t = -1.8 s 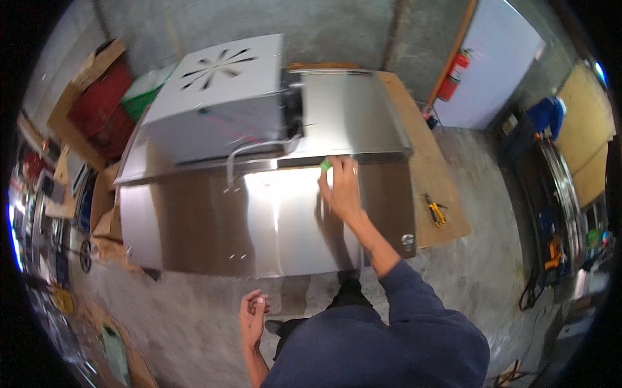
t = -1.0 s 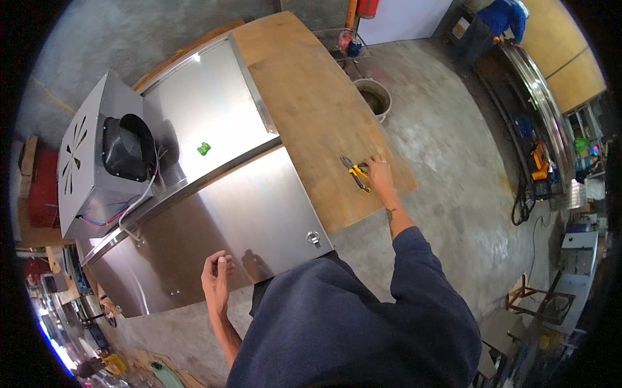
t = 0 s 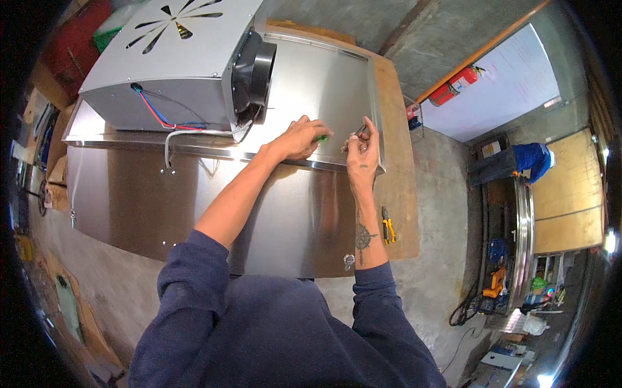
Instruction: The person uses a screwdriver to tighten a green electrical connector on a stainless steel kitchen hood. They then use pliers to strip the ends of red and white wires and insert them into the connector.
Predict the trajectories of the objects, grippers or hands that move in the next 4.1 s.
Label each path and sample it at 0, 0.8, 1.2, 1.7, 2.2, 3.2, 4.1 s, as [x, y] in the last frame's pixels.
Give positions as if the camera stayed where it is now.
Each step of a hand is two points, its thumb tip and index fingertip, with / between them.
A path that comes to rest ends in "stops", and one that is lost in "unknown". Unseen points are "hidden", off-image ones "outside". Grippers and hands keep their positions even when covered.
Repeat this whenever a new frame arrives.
green electrical connector: [322, 138] [308, 153] stops
small black screwdriver: [359, 133] [329, 137] [324, 137] [320, 140] [324, 140] [324, 140] [322, 150]
left hand: [315, 147]/[328, 134] [312, 163]/[303, 147] stops
right hand: [352, 137]/[363, 120] [323, 143]/[332, 127] [316, 147]/[323, 126] [316, 146]/[319, 130] [317, 146]/[322, 128] [319, 143]/[323, 131] [320, 147]/[319, 140]

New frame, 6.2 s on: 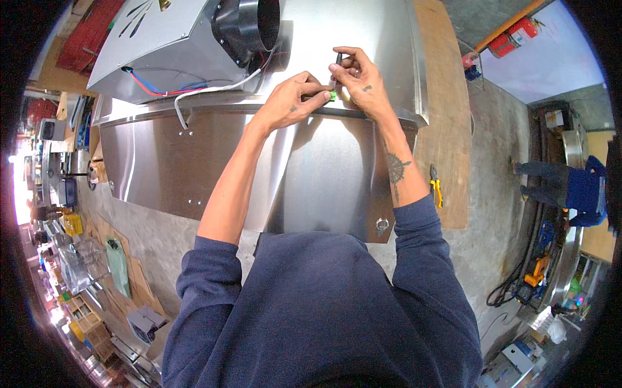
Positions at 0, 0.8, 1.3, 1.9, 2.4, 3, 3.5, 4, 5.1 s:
green electrical connector: [332, 96] [332, 92] [332, 93] [328, 91] [327, 92] [313, 93] [316, 93] stops
small black screwdriver: [338, 64] [339, 62] [343, 63] [343, 68] [336, 70] [330, 77] [329, 76] [332, 75] [332, 69]
left hand: [329, 97]/[324, 95] [328, 95]/[325, 92] [328, 94]/[323, 91] [329, 102]/[325, 82] [329, 103]/[321, 85] [321, 103]/[310, 88] [320, 103]/[314, 89] stops
right hand: [333, 65]/[335, 51] [336, 61]/[332, 49] [341, 63]/[338, 48] [337, 72]/[340, 54] [330, 77]/[332, 58] [319, 80]/[321, 60] [320, 81]/[320, 62] [326, 78]/[322, 63] [323, 71]/[325, 56]

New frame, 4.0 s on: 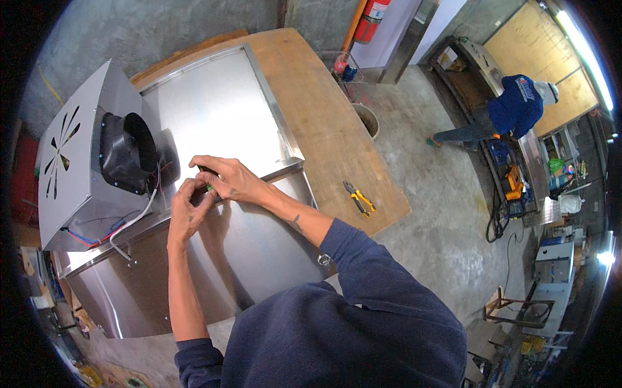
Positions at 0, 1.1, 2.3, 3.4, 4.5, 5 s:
right hand: [203, 177]/[194, 166] [199, 171]/[195, 156] [197, 166]/[197, 153] stops

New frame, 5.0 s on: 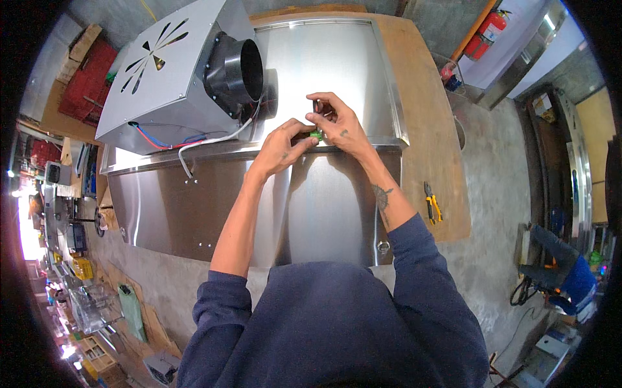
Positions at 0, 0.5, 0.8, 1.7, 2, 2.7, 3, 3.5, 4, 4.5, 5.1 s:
left hand: [315, 141]/[311, 129] [310, 138]/[310, 131] [311, 138]/[311, 130] [313, 139]/[314, 130] [314, 140]/[315, 130] [315, 142]/[312, 130] [302, 137]/[300, 129] [299, 132]/[298, 128] [300, 134]/[300, 128] [302, 137]/[303, 129] [316, 140]/[312, 131]

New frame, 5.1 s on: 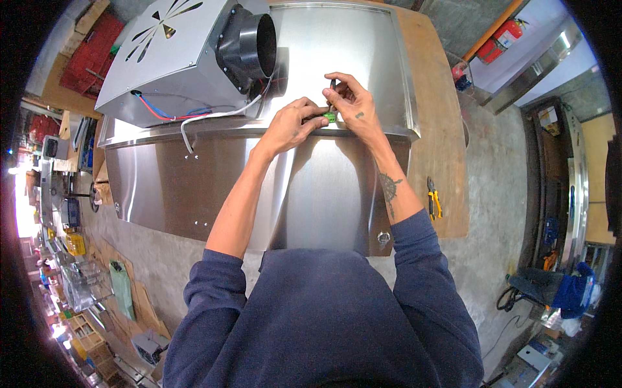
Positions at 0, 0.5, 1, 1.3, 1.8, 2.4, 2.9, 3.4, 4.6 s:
green electrical connector: [329, 116] [329, 117] [342, 113] [343, 113] [333, 117] stops
small black screwdriver: [332, 90] [328, 89] [354, 85] [351, 85] [333, 91] stops
left hand: [325, 122]/[322, 113] [325, 122]/[322, 113] [341, 121]/[335, 112] [341, 120]/[337, 111] [328, 122]/[328, 113] [324, 121]/[322, 115] [322, 118]/[319, 116] stops
right hand: [324, 92]/[325, 79] [316, 95]/[321, 80] [342, 88]/[342, 75] [344, 87]/[342, 75] [329, 91]/[324, 81] [324, 90]/[322, 79] [327, 85]/[324, 74] [322, 87]/[323, 76] [330, 83]/[324, 75]

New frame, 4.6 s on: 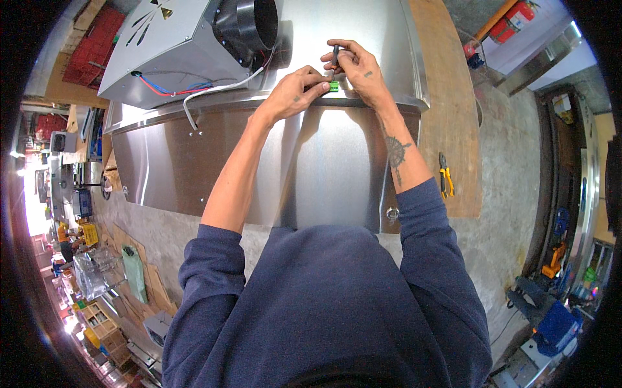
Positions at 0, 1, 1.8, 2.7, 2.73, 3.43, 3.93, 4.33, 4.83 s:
green electrical connector: [333, 86] [334, 85] [335, 87] [333, 88] [333, 86] [331, 84] [351, 82] stops
small black screwdriver: [335, 58] [336, 56] [330, 56] [333, 59] [333, 56] [330, 53] [358, 54] [353, 51] [354, 58]
left hand: [327, 87]/[324, 83] [331, 93]/[324, 82] [331, 93]/[326, 83] [331, 96]/[328, 88] [330, 96]/[328, 86] [324, 92]/[326, 83] [346, 93]/[346, 85] stops
right hand: [332, 52]/[327, 45] [332, 55]/[327, 45] [324, 58]/[322, 47] [327, 59]/[323, 52] [326, 58]/[323, 51] [325, 53]/[325, 44] [343, 52]/[345, 43] stops

